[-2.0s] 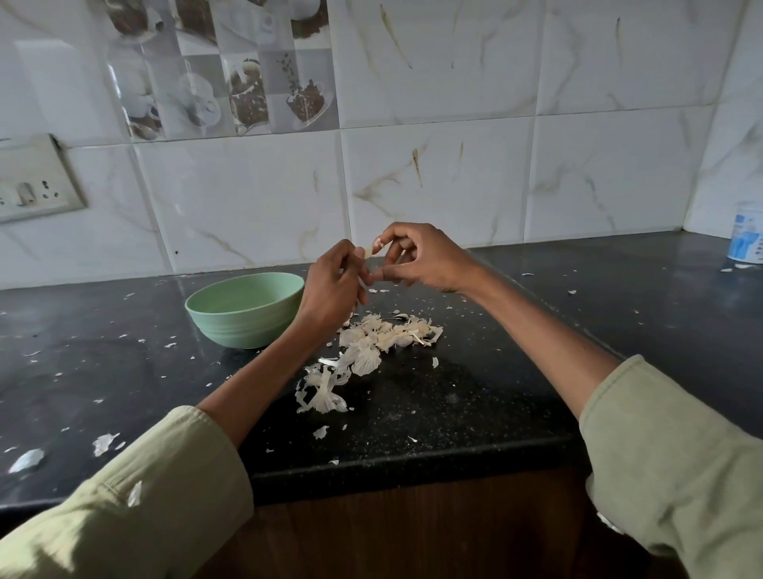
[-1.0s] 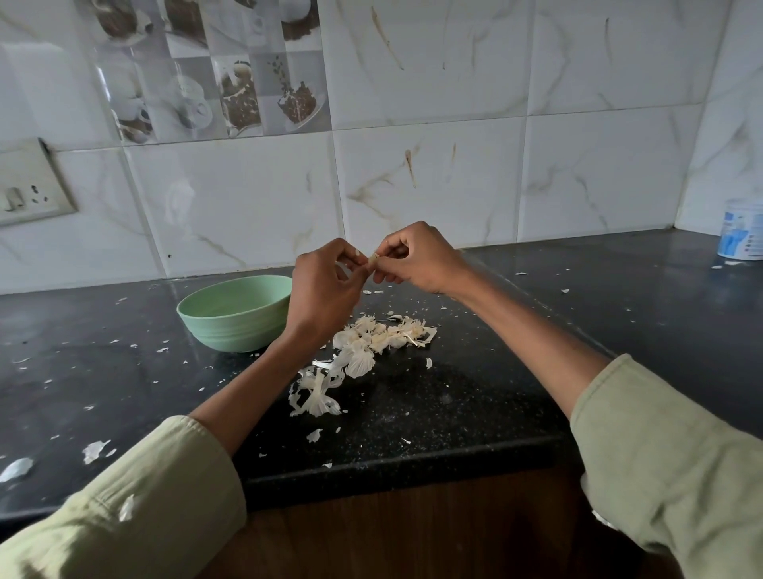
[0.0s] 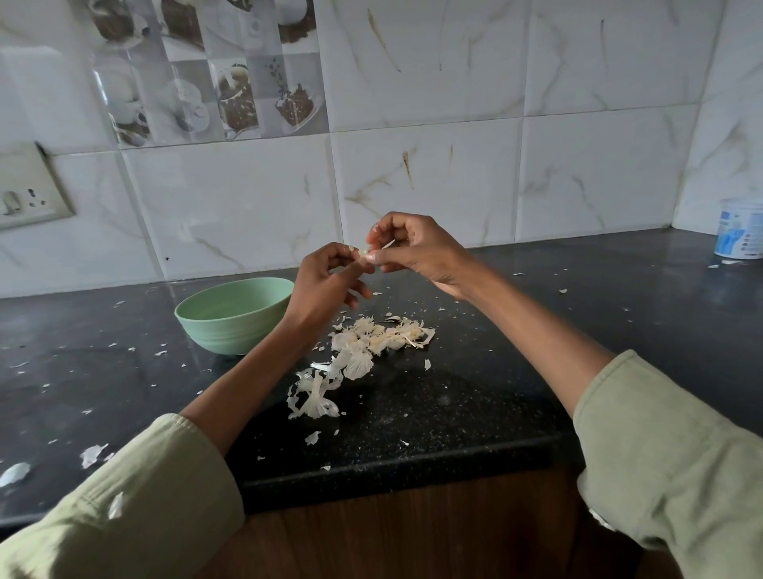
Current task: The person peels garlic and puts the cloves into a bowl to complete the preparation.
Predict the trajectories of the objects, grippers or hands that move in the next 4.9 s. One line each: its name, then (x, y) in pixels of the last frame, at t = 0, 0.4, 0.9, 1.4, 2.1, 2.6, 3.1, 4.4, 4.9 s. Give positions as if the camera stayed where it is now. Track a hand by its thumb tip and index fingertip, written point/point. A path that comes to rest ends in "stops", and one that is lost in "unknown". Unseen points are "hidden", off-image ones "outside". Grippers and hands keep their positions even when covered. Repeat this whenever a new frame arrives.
small garlic clove: (364, 255) (367, 258) (366, 258) (348, 252) (354, 264) (358, 273) (349, 257) (369, 242) (367, 251)
left hand: (364, 262)/(359, 266) (367, 262)/(359, 268) (365, 262)/(362, 270) (349, 256)/(348, 263) (363, 252)/(352, 286) (361, 247)/(361, 310) (342, 236)/(365, 290) (363, 249)/(372, 264) (363, 245)/(380, 274)
right hand: (370, 261)/(373, 245) (368, 265)/(378, 251) (369, 263)/(381, 253) (372, 246)/(385, 270) (363, 295)/(364, 268) (363, 277)/(361, 261) (356, 261)/(374, 276) (381, 238)/(388, 264) (363, 250)/(390, 272)

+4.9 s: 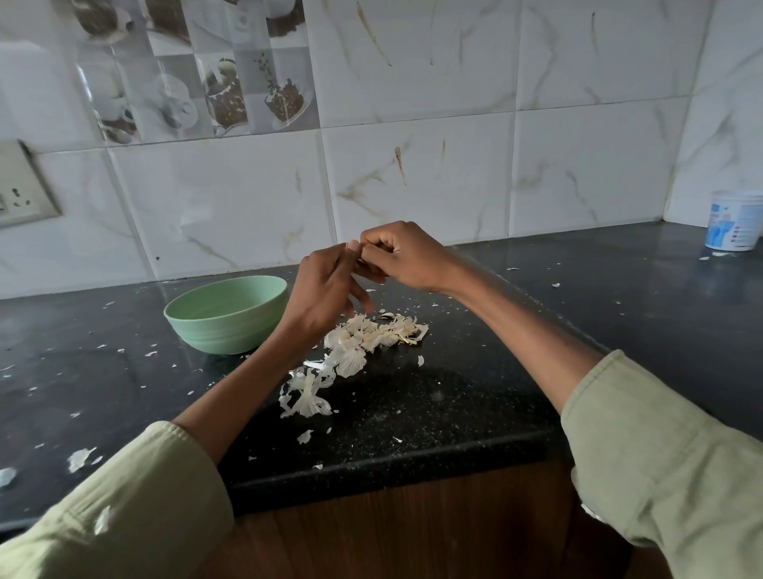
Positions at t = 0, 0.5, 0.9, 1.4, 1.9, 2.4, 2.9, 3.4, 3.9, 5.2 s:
pale garlic clove: hidden hidden hidden hidden (349, 320) (358, 267) (371, 276) (384, 269) (382, 289) hidden
left hand: (354, 241)/(372, 270) (338, 232)/(344, 247) (257, 262)/(250, 274) (254, 281)/(249, 283) (261, 281)/(248, 287) (350, 256)/(352, 266) (377, 287)/(360, 274) (371, 296)/(359, 302) (369, 293)/(367, 299) (358, 266)/(362, 294)
right hand: (355, 246)/(382, 268) (352, 260)/(380, 280) (349, 298)/(376, 303) (350, 336)/(337, 328) (347, 324)/(349, 313) (358, 271)/(362, 273) (370, 280)/(371, 281) (376, 262)/(386, 263) (387, 295)/(388, 289) (406, 301)/(400, 301)

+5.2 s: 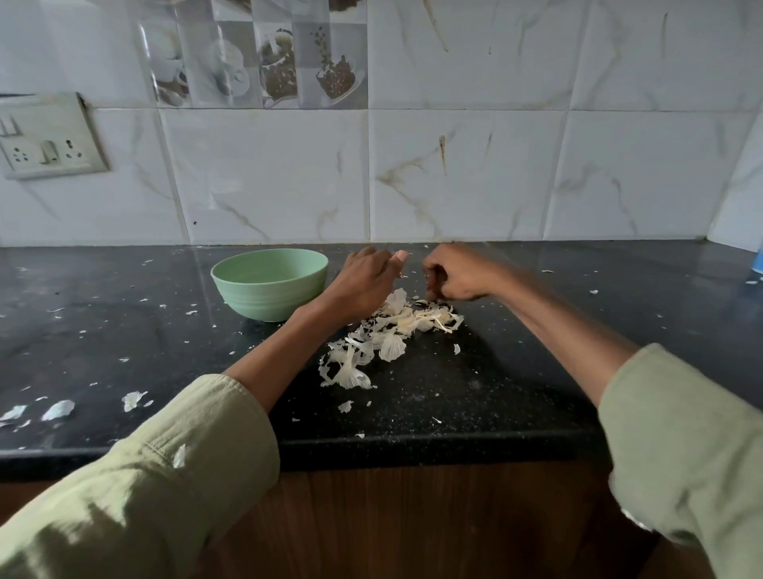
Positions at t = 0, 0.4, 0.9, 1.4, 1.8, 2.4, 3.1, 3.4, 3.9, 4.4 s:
pale garlic clove: hidden (401, 255) (402, 250) (405, 247) (398, 241) (398, 241) (399, 240) stops
left hand: (400, 249)/(398, 278) (402, 260)/(396, 264) (396, 243)/(391, 255) (398, 243)/(396, 252) (393, 239)/(391, 238) (397, 239)/(392, 237) (403, 239)/(394, 241) (401, 239)/(396, 235) (403, 233)/(396, 232) (396, 233)/(393, 231)
right hand: (440, 290)/(434, 289) (410, 258)/(411, 255) (403, 246)/(404, 244) (405, 242)/(405, 241) (405, 237)/(409, 238) (402, 237)/(407, 240) (404, 245)/(403, 243) (401, 239)/(406, 237) (406, 234)/(412, 229) (406, 235)/(417, 229)

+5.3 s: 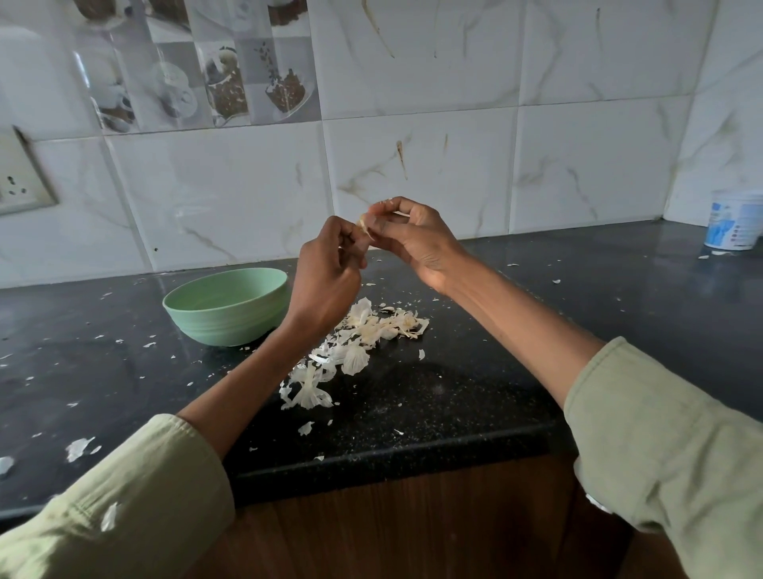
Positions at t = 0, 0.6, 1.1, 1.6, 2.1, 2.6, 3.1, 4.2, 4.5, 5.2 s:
pale garlic clove: (364, 226) (361, 240) (359, 241) (353, 242) (351, 240) (352, 241) (345, 234) (361, 249) (363, 251) (366, 254)
left hand: (355, 241)/(361, 245) (366, 246)/(353, 239) (361, 248)/(353, 242) (352, 245)/(338, 233) (354, 245)/(346, 232) (359, 253)/(353, 240) (346, 243)/(348, 230) (351, 251)/(353, 252) (357, 252)/(358, 254) (359, 256)/(360, 258)
right hand: (366, 223)/(371, 216) (365, 238)/(367, 234) (367, 245)/(368, 237) (355, 244)/(367, 237) (354, 241)/(365, 239) (359, 242)/(369, 241) (364, 245)/(368, 243) (373, 251)/(373, 261) (367, 255)/(374, 255) (367, 261)/(379, 261)

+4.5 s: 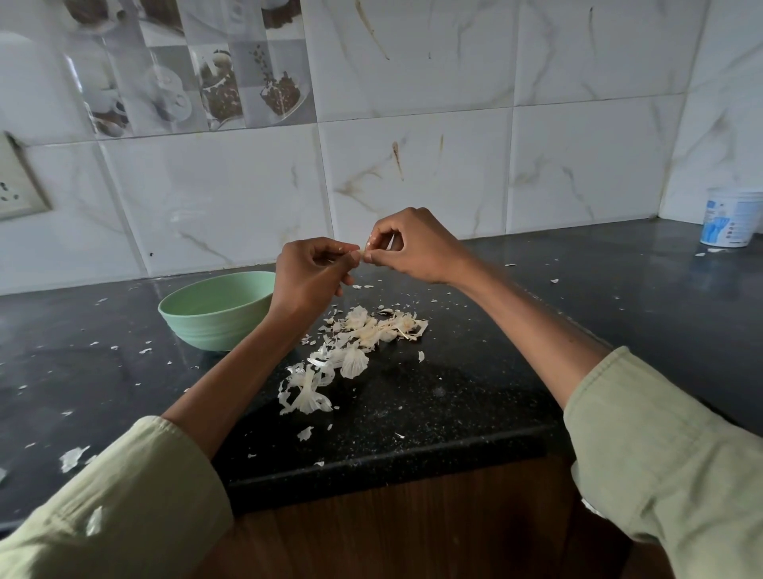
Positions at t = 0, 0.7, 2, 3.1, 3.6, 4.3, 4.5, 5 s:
right hand: (364, 257)/(371, 257) (365, 263)/(377, 263) (363, 260)/(370, 262) (368, 256)/(372, 258) (364, 239)/(369, 239) (369, 257)/(377, 256) (362, 254)/(373, 257) (373, 236)/(374, 262)

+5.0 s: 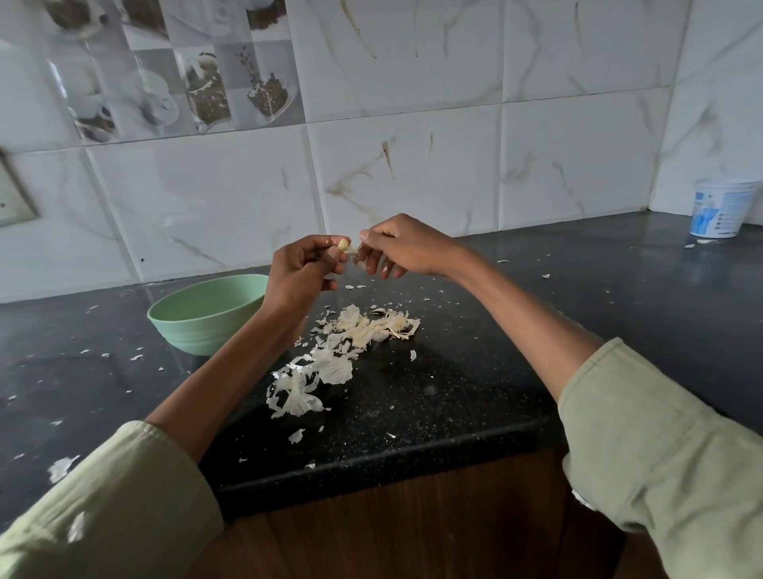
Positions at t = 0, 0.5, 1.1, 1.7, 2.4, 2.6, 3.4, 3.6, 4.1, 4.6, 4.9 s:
pale garlic clove: (345, 244) (342, 251) (334, 243) (342, 242) (341, 241) (343, 243) (358, 243) (357, 248) (355, 254) (360, 256) (361, 262)
left hand: (335, 251)/(345, 247) (333, 254)/(341, 253) (333, 243)/(331, 250) (333, 244)/(337, 248) (332, 242)/(334, 246) (335, 243)/(338, 247) (335, 268)/(347, 264) (344, 278)/(355, 270) (375, 286)/(346, 281) (359, 299)/(359, 280) (377, 285)/(357, 272)
right hand: (363, 236)/(365, 262) (341, 250)/(359, 265) (341, 237)/(353, 257) (349, 231)/(357, 252) (344, 227)/(351, 254) (349, 229)/(355, 250) (365, 240)/(368, 245) (363, 244)/(365, 248) (359, 251)/(366, 256) (363, 257)/(372, 264) (365, 264)/(372, 276)

